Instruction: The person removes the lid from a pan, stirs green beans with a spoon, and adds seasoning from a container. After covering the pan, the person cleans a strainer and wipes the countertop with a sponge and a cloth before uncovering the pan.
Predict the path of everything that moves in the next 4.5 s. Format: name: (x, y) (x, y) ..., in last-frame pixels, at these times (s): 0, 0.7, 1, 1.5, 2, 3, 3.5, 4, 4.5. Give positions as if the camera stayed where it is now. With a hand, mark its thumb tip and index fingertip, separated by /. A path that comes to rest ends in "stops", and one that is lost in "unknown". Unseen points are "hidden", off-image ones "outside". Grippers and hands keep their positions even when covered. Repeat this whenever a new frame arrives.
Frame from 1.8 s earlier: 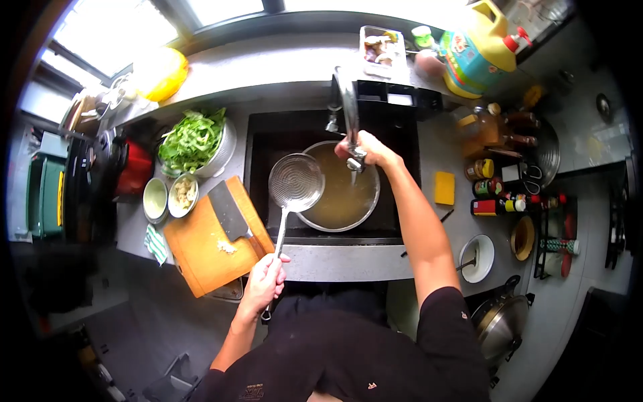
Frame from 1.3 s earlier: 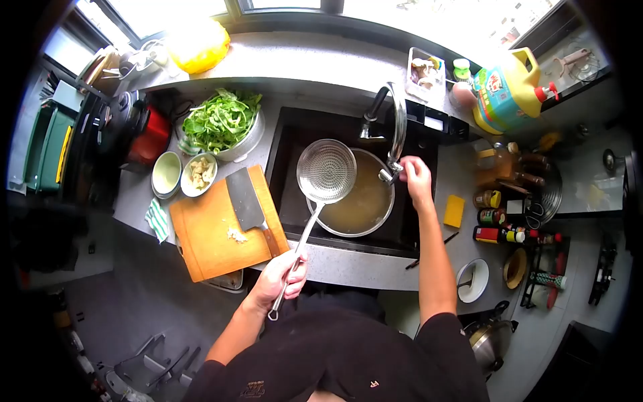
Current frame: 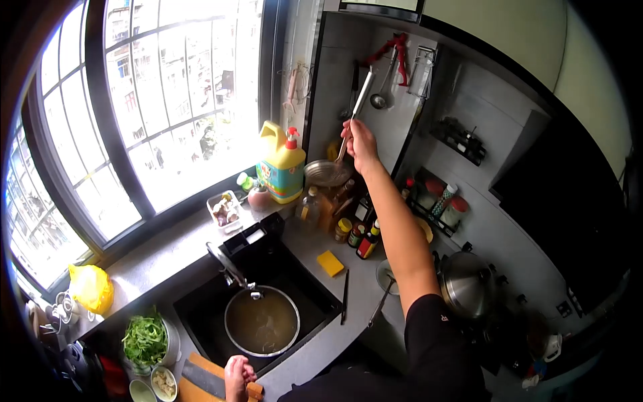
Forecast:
long-handled metal strainer: (329, 171) (324, 149) stops
yellow sponge: (330, 263) (330, 263) (330, 263) (330, 263) (330, 263) (330, 263) (330, 263) (304, 246) (316, 307)
left hand: (239, 358)/(244, 361) (260, 345)/(261, 349) (259, 342)/(262, 345) (264, 334)/(262, 332) (280, 337)/(277, 330) (295, 359)/(292, 352) (339, 285)/(334, 273) (308, 252)/(308, 245) (315, 314)/(314, 305)
right hand: (352, 122)/(345, 127) (329, 104)/(325, 111) (331, 109)/(327, 110) (342, 126)/(339, 122) (301, 333)/(295, 313) (328, 346)/(321, 341) (363, 337)/(357, 335) (376, 331)/(370, 329) (381, 326)/(375, 324)

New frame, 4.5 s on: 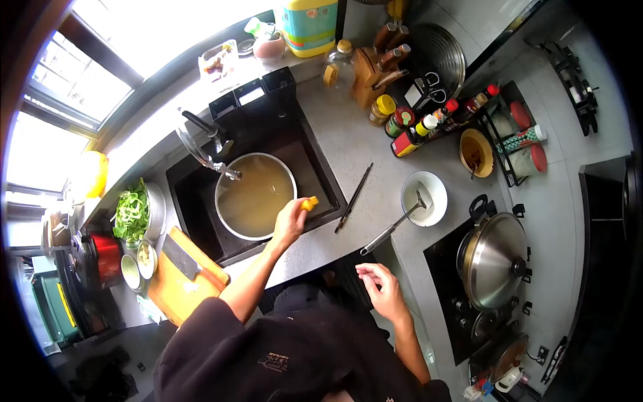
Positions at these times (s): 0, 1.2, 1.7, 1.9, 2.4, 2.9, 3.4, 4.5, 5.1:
yellow sponge: (309, 203) (249, 227) (268, 204) (276, 195) (296, 172) (341, 149) stops
pair of dark chopsticks: (354, 198) (354, 198) (354, 198) (354, 198) (354, 198) (354, 198) (354, 198) (359, 190) (377, 201)
left hand: (305, 213)/(307, 201) (237, 218)/(243, 215) (218, 186)/(229, 198) (223, 188)/(231, 198) (306, 173)/(291, 155) (319, 171)/(315, 169) (275, 221)/(272, 208) (351, 210)/(350, 204) (336, 237)/(331, 238)
right hand: (366, 275)/(360, 267) (336, 277)/(330, 269) (346, 280)/(340, 271) (348, 280)/(343, 271) (348, 273)/(343, 265) (352, 268)/(347, 261) (311, 248)/(304, 236) (385, 291)/(382, 282) (404, 294)/(405, 289)

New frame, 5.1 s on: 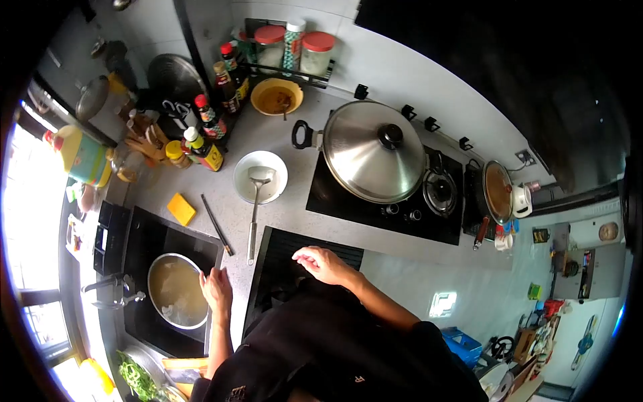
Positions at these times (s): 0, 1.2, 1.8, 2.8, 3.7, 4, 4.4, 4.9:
left hand: (223, 272)/(222, 276) (225, 289)/(224, 279) (224, 282)/(222, 273) (224, 286)/(223, 276) (222, 280)/(221, 269) (255, 199)/(251, 185) (292, 138)/(284, 142) (295, 140)/(288, 147)
right hand: (302, 264)/(298, 259) (385, 137)/(390, 125) (391, 142)/(384, 125) (443, 140)/(447, 146) (439, 170)/(437, 174) (430, 153)/(442, 142) (385, 138)/(386, 124) (377, 125)/(396, 135)

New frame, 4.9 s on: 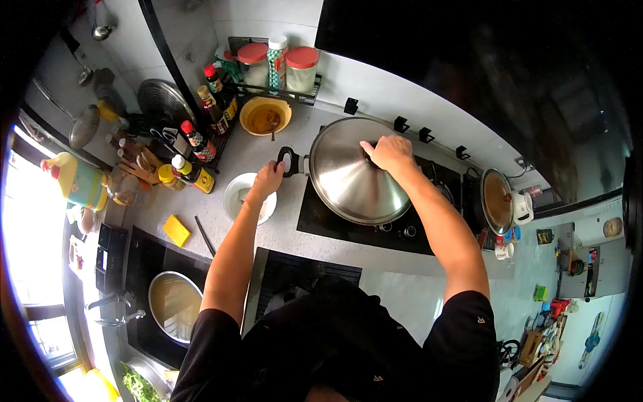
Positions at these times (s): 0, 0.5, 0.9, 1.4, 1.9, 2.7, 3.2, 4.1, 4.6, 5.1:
left hand: (281, 162)/(276, 169) (282, 163)/(277, 170) (281, 163)/(278, 169) (281, 164)/(278, 170) (279, 164)/(275, 169) (286, 293)/(293, 290) (264, 349)/(265, 345) outside/(257, 399) outside outside
right hand: (364, 145)/(384, 153) (368, 153)/(381, 146) (362, 150)/(377, 131) (364, 142)/(384, 143) (387, 147)/(402, 153) (367, 285)/(368, 281) (361, 292)/(362, 293) (346, 319)/(347, 317) (341, 323)/(342, 322) (337, 345)/(338, 343)

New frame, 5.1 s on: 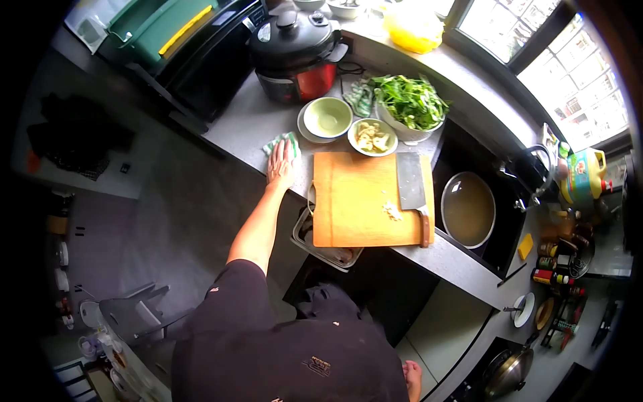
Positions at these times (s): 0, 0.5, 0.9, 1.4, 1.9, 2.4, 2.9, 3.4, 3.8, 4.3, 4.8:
green and white striped cloth: (282, 148) (262, 121) (324, 185) (478, 270) (498, 273) (476, 252) (496, 296) (489, 266) (509, 208) (497, 198) (518, 260)
left hand: (294, 159)/(287, 140) (266, 125)/(259, 118) (320, 187)/(320, 177) (468, 276)/(477, 264) (490, 273)/(496, 265) (466, 256)/(472, 243) (482, 299)/(494, 292) (486, 258)/(484, 251) (510, 186)/(507, 187) (499, 171)/(494, 178) (501, 262)/(509, 245)
right hand: (408, 361)/(406, 361) (403, 368)/(400, 369) (386, 367)/(382, 366) (407, 376)/(405, 375) (404, 382)/(401, 381) (422, 368)/(418, 366) (390, 383)/(387, 382) (412, 376)/(408, 374) (414, 374)/(410, 372) (416, 367)/(414, 366) (520, 253)/(511, 245)

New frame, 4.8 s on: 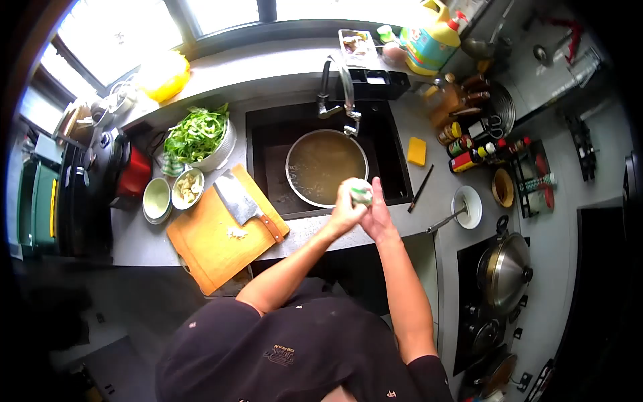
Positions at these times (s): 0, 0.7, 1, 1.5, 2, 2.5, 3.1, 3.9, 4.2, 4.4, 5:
green and white striped cloth: (361, 195) (340, 161) (341, 174) (343, 187) (336, 189) (173, 246) (138, 243) (152, 255) (152, 255) (152, 255) hidden
left hand: (362, 203)/(358, 181) (343, 171)/(336, 171) (353, 185)/(343, 184) (336, 185)/(328, 178) (319, 186)/(337, 181) (159, 253)/(165, 243) (145, 241)/(142, 241) (318, 266)/(307, 269) (353, 261)/(360, 253) (367, 269)/(373, 259) (385, 257)/(389, 250)
right hand: (376, 180)/(358, 180) (345, 147)/(345, 147) (344, 159)/(346, 159) (358, 184)/(354, 181) (336, 216)/(336, 207) (327, 226)/(319, 218) (320, 254)/(315, 247) (379, 295)/(378, 287) (396, 318)/(389, 315) (397, 340)/(393, 340) (394, 335)/(391, 333)

